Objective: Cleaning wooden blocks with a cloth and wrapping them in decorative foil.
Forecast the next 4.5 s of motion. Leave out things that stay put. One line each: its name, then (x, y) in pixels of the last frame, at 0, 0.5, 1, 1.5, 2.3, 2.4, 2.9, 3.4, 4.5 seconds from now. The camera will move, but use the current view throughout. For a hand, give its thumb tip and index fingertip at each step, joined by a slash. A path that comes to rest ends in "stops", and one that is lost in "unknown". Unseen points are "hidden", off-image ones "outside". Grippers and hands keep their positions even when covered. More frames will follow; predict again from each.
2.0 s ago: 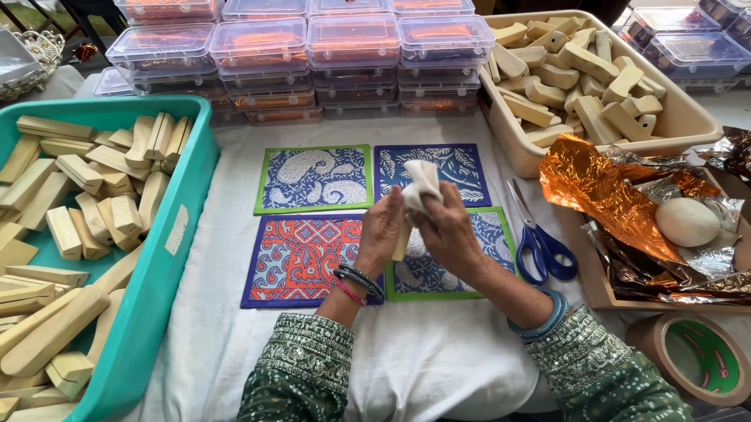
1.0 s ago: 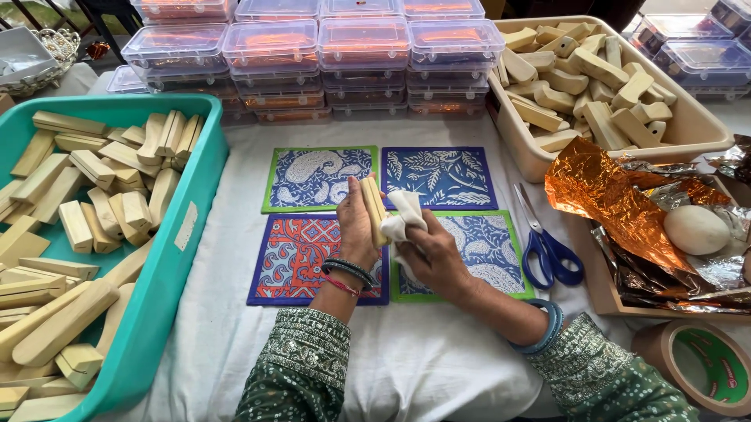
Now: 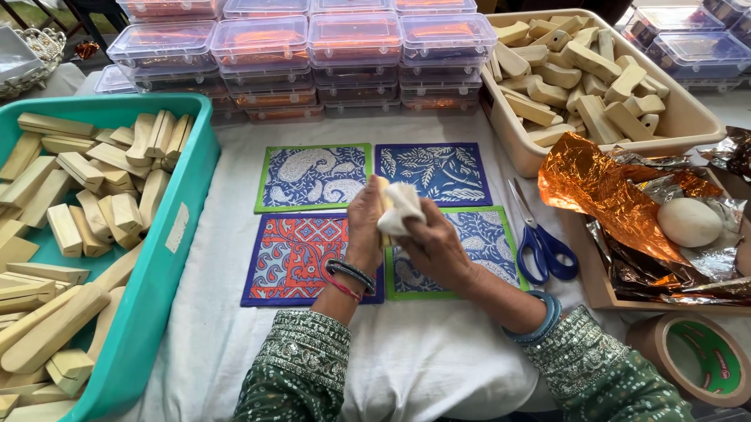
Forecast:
white cloth: (400, 209) (433, 205) (400, 220) (467, 165) (459, 153) (428, 177) (429, 177) (430, 172) (407, 192)
pale grooved wooden block: (383, 206) (415, 238) (371, 200) (427, 191) (422, 187) (407, 204) (397, 186) (406, 202) (382, 200)
left hand: (368, 179)/(389, 187) (435, 213)/(424, 227) (363, 174)/(366, 193) (408, 194)/(409, 186) (434, 208)/(421, 178) (431, 208)/(412, 188) (415, 194)/(403, 184) (422, 204)/(411, 181) (371, 181)/(365, 169)
right hand: (393, 241)/(392, 224) (432, 195)/(420, 200) (383, 242)/(395, 217) (455, 176)/(453, 162) (449, 177)/(447, 157) (438, 195)/(435, 184) (425, 200)/(425, 194) (432, 192)/(426, 171) (392, 232)/(405, 203)

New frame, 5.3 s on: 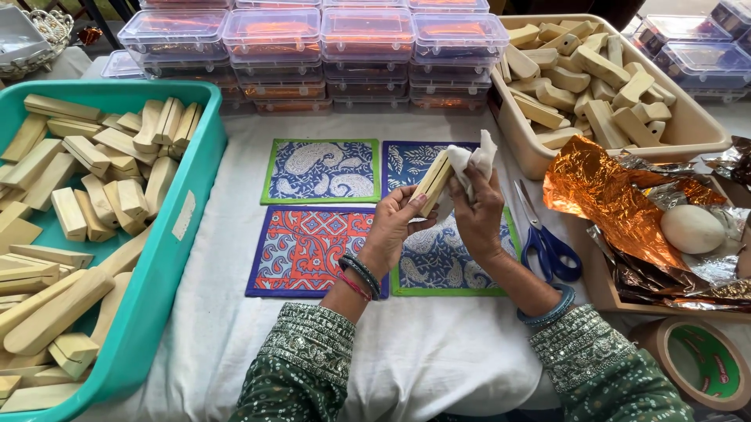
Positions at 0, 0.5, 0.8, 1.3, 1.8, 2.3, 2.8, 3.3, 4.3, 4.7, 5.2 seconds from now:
white cloth: (472, 161) (431, 181) (466, 160) (409, 207) (407, 201) (409, 199) (410, 198) (414, 198) (452, 166) (422, 185) (432, 181)
pale grooved wooden block: (432, 183) (412, 170) (429, 182) (380, 164) (267, 199) (250, 202) stops
pale grooved wooden block: (160, 184) (160, 184) (160, 184) (160, 184) (160, 184) (160, 184) (160, 184) (160, 184) (395, 180) (398, 205) (400, 204)
left hand: (425, 194)/(428, 190) (416, 191)/(407, 179) (425, 198)/(426, 191) (370, 171)/(369, 166) (256, 199)/(253, 204) (253, 220)/(236, 221) (210, 193)/(198, 195) (140, 194)/(104, 193) (388, 190)/(387, 185) (411, 214)/(408, 191) (410, 216)/(404, 193)
right hand: (452, 177)/(456, 162) (427, 206)/(419, 186) (449, 181)/(455, 155) (415, 229)/(403, 212) (417, 227)/(404, 209) (419, 222)/(406, 206) (419, 224)/(404, 208) (424, 224)/(410, 206) (446, 182)/(443, 165) (423, 203)/(412, 185) (431, 195)/(423, 184)

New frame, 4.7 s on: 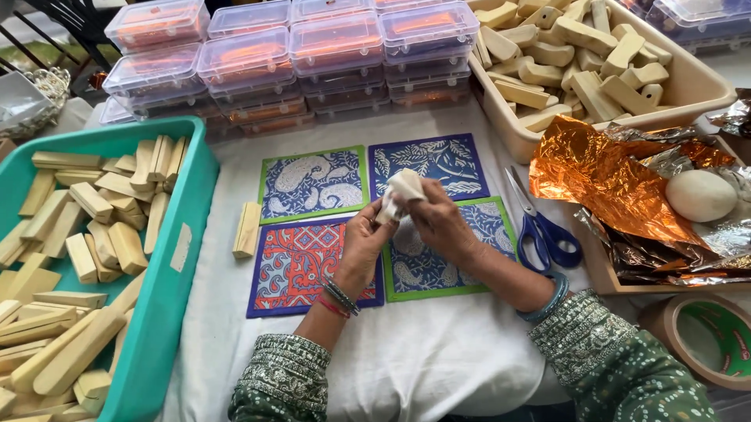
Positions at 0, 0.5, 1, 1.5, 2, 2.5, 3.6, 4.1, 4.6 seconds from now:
white cloth: (402, 191) (412, 185) (420, 177) (391, 220) (381, 232) (423, 183) (386, 225) (418, 186) (403, 196)
pale grooved wooden block: (386, 212) (387, 211) (393, 208) (394, 190) (386, 207) (395, 221) (366, 206) (380, 203) (377, 205)
left hand: (398, 220)/(393, 197) (396, 222)/(388, 200) (388, 213)/(392, 196) (365, 207)/(380, 190) (352, 203)/(382, 193) (392, 213)/(399, 199) (354, 203)/(349, 177) (388, 212)/(378, 196) (382, 220)/(379, 186)
right hand: (407, 208)/(392, 192) (413, 199)/(403, 190) (420, 196)/(409, 179) (401, 237)/(392, 239) (393, 246)/(378, 235) (425, 191)/(416, 180) (381, 261)/(374, 227) (409, 211)/(409, 192) (409, 218)/(388, 205)

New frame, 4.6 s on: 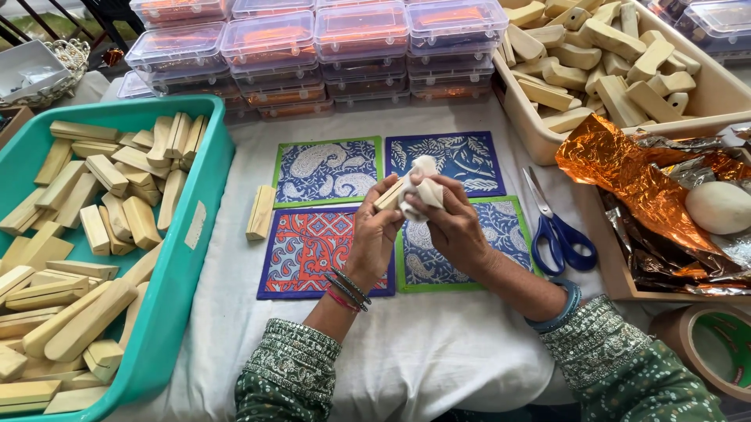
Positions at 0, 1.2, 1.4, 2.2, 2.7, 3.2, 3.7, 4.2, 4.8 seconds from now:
white cloth: (420, 188) (405, 210) (397, 214) (409, 192) (397, 211) (419, 183) stops
left hand: (397, 211)/(395, 177) (377, 195)/(405, 208) (374, 183)/(399, 194) (381, 189)/(400, 201) (378, 190)/(399, 199) (384, 190)/(404, 204) (387, 193)/(406, 205) (390, 192)/(406, 205) (394, 192)/(406, 204)
right hand: (424, 210)/(405, 195) (410, 226)/(402, 208) (404, 243)/(385, 230) (410, 215)/(399, 197) (403, 236)/(385, 221) (420, 205)/(408, 190) stops

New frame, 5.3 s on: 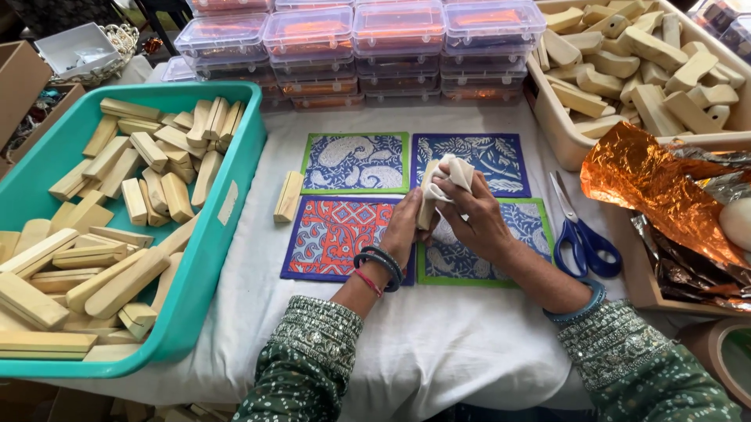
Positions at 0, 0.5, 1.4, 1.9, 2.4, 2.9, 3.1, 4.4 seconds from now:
white cloth: (451, 178) (458, 166) (415, 214) (430, 193) (441, 185) (433, 202) (456, 181) (427, 215)
pale grooved wooden block: (428, 196) (430, 203) (404, 194) (413, 206) (424, 221) (412, 209) (421, 215) (409, 231)
left hand: (416, 188)/(434, 203) (423, 185)/(438, 197) (377, 179)/(400, 163) (383, 178)/(419, 167) (402, 184)/(435, 184) (405, 190)/(417, 179) (410, 195)/(428, 189) (392, 186)/(393, 172)
right hand: (443, 203)/(435, 181) (445, 187)/(441, 175) (420, 238)/(405, 225) (433, 216)/(422, 195) (441, 206)/(434, 190) (428, 227)/(416, 213) (445, 202)/(439, 187) (415, 246)/(425, 219)

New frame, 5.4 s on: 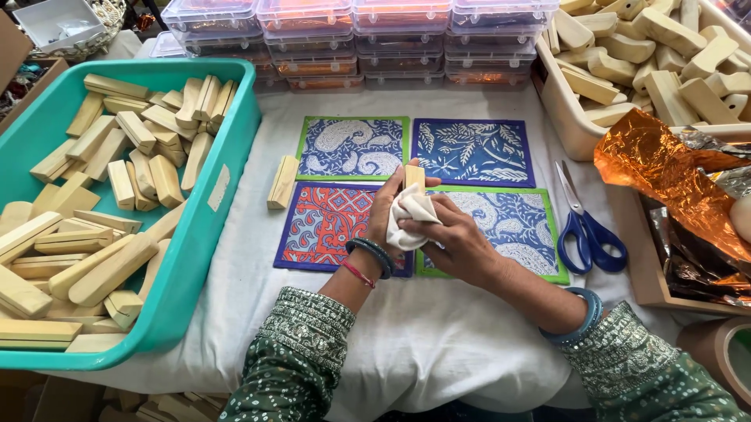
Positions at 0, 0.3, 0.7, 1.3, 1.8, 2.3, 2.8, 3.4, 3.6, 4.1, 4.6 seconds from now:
white cloth: (410, 217) (456, 170) (448, 176) (449, 184) (470, 179) (418, 220) (452, 192) (440, 185) (415, 219) (430, 202) (429, 202)
pale grooved wooden block: (414, 185) (438, 219) (420, 210) (429, 211) (443, 217) (405, 184) (419, 170) (421, 208) (403, 171) (261, 153) (279, 171)
left hand: (396, 167)/(420, 160) (429, 184)/(453, 188) (412, 174)/(430, 175) (416, 173)/(442, 172) (440, 182)/(457, 189) (389, 168)/(395, 156) (406, 168)/(405, 143) (397, 163)/(431, 152) (404, 157)/(414, 152) (269, 152)/(251, 141) (287, 164)/(268, 158)
right hand: (423, 242)/(402, 220) (449, 195)/(441, 173) (439, 200)/(438, 175) (442, 211)/(438, 190) (452, 194)/(450, 177) (418, 259)/(401, 227) (432, 210)/(442, 187) (439, 205)/(427, 177) (429, 246)/(395, 225) (440, 220)/(418, 201) (438, 223)/(414, 207)

